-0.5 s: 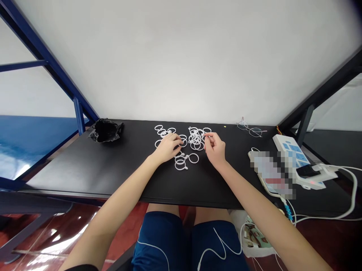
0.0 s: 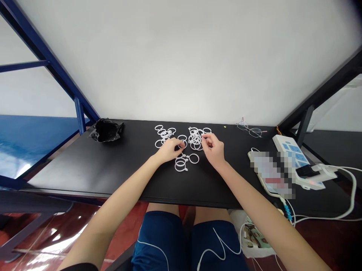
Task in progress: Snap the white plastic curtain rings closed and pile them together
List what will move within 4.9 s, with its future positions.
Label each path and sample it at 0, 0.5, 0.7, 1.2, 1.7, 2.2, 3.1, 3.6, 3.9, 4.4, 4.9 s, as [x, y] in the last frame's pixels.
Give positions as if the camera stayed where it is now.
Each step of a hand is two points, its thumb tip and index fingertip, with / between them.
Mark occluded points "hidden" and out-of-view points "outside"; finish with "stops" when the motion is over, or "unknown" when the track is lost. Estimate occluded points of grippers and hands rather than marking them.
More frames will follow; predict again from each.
white plastic curtain ring: [182, 139] [184, 142] [188, 146] [190, 146] [189, 145] [188, 148] [189, 146] [182, 140] [181, 141] [187, 143] [187, 147]
left hand: [182, 149]/[185, 149] [185, 146]/[184, 146] [188, 150]/[185, 147] [190, 156]/[195, 139] [191, 148]/[191, 144] [188, 147]/[189, 144] [187, 141]/[189, 138] [178, 144]/[183, 141] [178, 145]/[183, 145] [188, 146]/[187, 144] [190, 151]/[190, 143]
right hand: [203, 139]/[202, 139] [197, 144]/[195, 140] [191, 149]/[187, 145] [192, 145]/[196, 155] [190, 144]/[195, 157] [189, 146]/[191, 156] [191, 145]/[194, 156] [190, 154]/[203, 158] [189, 149]/[204, 155] [191, 148]/[193, 145] [192, 147]/[192, 147]

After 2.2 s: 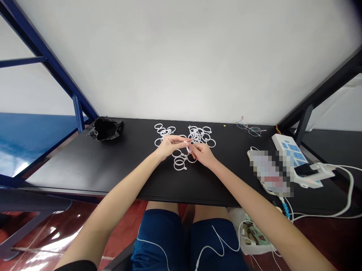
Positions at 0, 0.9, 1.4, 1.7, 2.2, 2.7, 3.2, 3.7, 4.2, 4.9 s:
white plastic curtain ring: [188, 146] [189, 145] [182, 139] [181, 140] [186, 142] [187, 145] [186, 146] [185, 146] [179, 151] [179, 151]
white plastic curtain ring: hidden hidden hidden hidden [159, 142] [159, 142] [159, 142] [159, 142] [160, 140] [175, 140]
left hand: [188, 145]/[189, 142] [186, 139]/[189, 136] [178, 142]/[183, 139] [178, 144]/[182, 144] [187, 144]/[186, 143] [190, 150]/[189, 141] [190, 152]/[190, 142] [189, 151]/[190, 143] [161, 132]/[161, 133] [176, 140]/[174, 140]
right hand: [188, 144]/[191, 155] [190, 144]/[193, 155] [190, 153]/[202, 156] [189, 148]/[204, 154] [191, 147]/[193, 144] [191, 146]/[191, 146] [191, 147]/[190, 148] [190, 147]/[190, 148] [188, 154]/[190, 154] [188, 149]/[187, 144]

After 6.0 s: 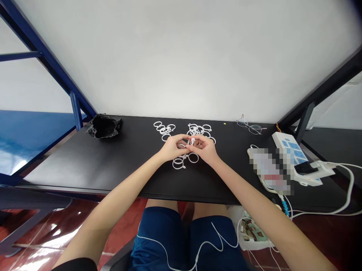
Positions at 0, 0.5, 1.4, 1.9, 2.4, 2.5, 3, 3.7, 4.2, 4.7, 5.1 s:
white plastic curtain ring: [192, 142] [191, 143] [188, 144] [190, 147] [186, 151] stops
white plastic curtain ring: [166, 138] [166, 138] [166, 138] [168, 137] [171, 139] [174, 137] [187, 142] [185, 145] [185, 144] [185, 143] [177, 139]
left hand: [191, 150]/[192, 139] [193, 152]/[192, 142] [192, 150]/[194, 138] [171, 138]/[170, 138] [176, 140]/[172, 141] [179, 140]/[176, 140] [192, 146]/[190, 145] [189, 151]/[192, 142] [189, 151]/[190, 142] [190, 150]/[190, 142] [183, 139]/[181, 137]
right hand: [187, 147]/[189, 140] [187, 146]/[191, 144] [190, 143]/[190, 143] [193, 143]/[195, 148] [191, 146]/[193, 150] [191, 145]/[191, 144] [190, 145]/[186, 141] [189, 145]/[186, 145] [189, 146]/[189, 147] [189, 146]/[187, 144] [211, 131]/[211, 130]

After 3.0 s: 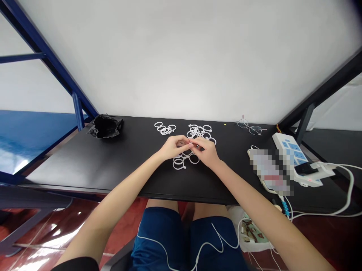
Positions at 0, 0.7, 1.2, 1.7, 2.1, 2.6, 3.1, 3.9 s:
white plastic curtain ring: [188, 142] [185, 145] [186, 144] [186, 144] [178, 139] [177, 143] hidden hidden
white plastic curtain ring: hidden hidden hidden hidden [196, 145] [196, 145] [191, 142] [189, 142]
left hand: [193, 146]/[191, 145] [190, 151]/[192, 142] [190, 151]/[190, 143] [190, 151]/[190, 142] [184, 140]/[181, 137] [180, 143]/[179, 140] [190, 141]/[192, 138] [191, 146]/[186, 144]
right hand: [191, 145]/[187, 141] [190, 146]/[187, 146] [190, 146]/[189, 148] [190, 146]/[188, 144] [211, 131]/[211, 131] [199, 143]/[199, 143] [194, 141]/[194, 144] [191, 144]/[189, 140]

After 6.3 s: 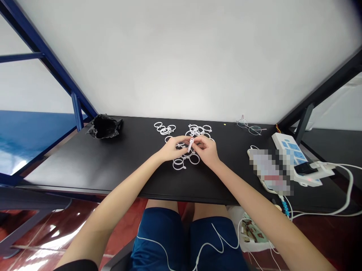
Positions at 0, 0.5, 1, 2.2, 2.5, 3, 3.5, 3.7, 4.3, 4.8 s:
white plastic curtain ring: [191, 145] [190, 142] [189, 143] [180, 143] hidden hidden hidden hidden hidden hidden
white plastic curtain ring: hidden hidden hidden [206, 137] [192, 143] [191, 144] [183, 138] [179, 140] [178, 137] [178, 141]
left hand: [189, 148]/[195, 139] [192, 149]/[192, 141] [192, 150]/[192, 142] [188, 144]/[187, 138] [195, 151]/[194, 146] [194, 151]/[187, 143] [188, 143]/[181, 137] [184, 143]/[179, 138] [183, 138]/[179, 139] [182, 142]/[180, 138]
right hand: [192, 143]/[191, 144] [193, 143]/[190, 142] [192, 144]/[190, 144] [206, 133]/[205, 134] [192, 142]/[191, 143] [192, 141]/[192, 141] [206, 134]/[206, 134] [202, 140]/[201, 138] [202, 143]/[201, 142] [202, 141]/[204, 143]

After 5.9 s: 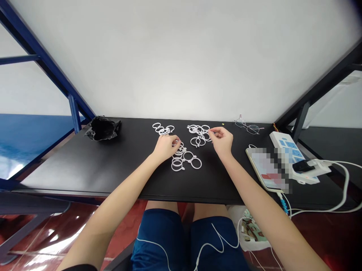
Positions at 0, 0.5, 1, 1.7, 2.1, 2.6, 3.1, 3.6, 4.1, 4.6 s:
white plastic curtain ring: [207, 135] [191, 141] [194, 142] [190, 140] [182, 143] [185, 145] stops
white plastic curtain ring: [195, 142] [195, 142] [195, 142] [195, 142] [195, 142] [194, 140] [188, 139] [184, 141] [183, 140] [177, 138]
left hand: [180, 142]/[180, 142] [192, 147]/[191, 139] [191, 145]/[192, 144] [185, 140]/[184, 140] [180, 142]/[180, 142] [181, 144]/[180, 144] [188, 144]/[184, 133] [189, 147]/[188, 138] [187, 146]/[188, 136] [184, 139]/[181, 137]
right hand: [208, 131]/[210, 132] [193, 139]/[196, 139] [194, 139]/[196, 139] [203, 133]/[204, 135] [194, 146]/[194, 143] [197, 144]/[196, 145] [194, 143]/[195, 140] [190, 146]/[192, 143] [188, 147]/[189, 147] [202, 136]/[202, 136]

